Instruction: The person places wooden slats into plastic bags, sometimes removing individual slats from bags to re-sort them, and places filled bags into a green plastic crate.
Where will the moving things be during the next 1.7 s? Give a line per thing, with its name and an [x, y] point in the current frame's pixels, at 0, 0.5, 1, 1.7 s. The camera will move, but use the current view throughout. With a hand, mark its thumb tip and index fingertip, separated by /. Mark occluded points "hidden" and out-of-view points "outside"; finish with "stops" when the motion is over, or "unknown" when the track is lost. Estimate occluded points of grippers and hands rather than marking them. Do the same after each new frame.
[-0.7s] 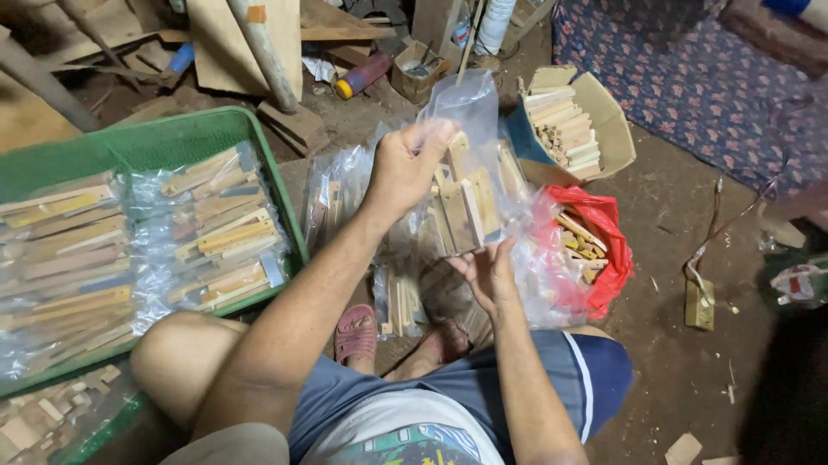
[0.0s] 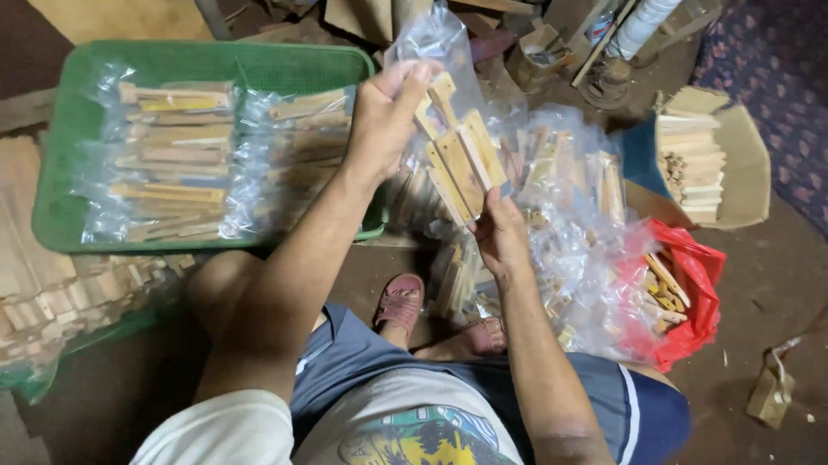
clear plastic bag of wooden slats: [449, 136] [299, 167] [295, 149] [301, 72]
left hand: [423, 76]/[439, 69] [221, 141]/[237, 136] [223, 116]/[232, 114] [240, 57]/[248, 68]
right hand: [498, 192]/[490, 206] [368, 173]/[373, 190] [353, 160]/[355, 159] [330, 77]/[349, 69]

